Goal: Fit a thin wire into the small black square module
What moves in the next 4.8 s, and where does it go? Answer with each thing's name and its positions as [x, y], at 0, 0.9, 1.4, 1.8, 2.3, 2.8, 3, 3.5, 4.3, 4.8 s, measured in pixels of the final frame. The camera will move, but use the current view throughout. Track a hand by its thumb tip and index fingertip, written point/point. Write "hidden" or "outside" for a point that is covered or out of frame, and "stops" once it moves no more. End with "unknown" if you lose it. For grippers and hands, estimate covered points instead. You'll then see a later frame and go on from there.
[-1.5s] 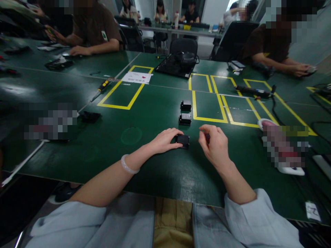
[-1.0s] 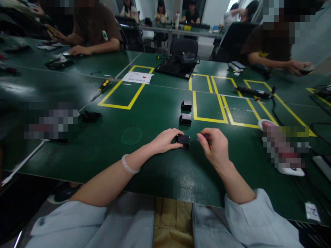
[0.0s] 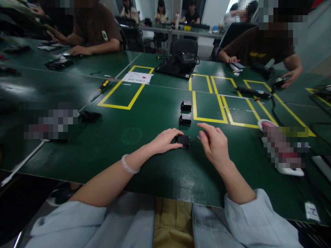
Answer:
right hand: [201, 134]/[197, 127] [200, 134]/[199, 132] [199, 134]/[198, 133] [198, 135]/[199, 136] [198, 134]/[200, 135] [199, 135]/[198, 136] stops

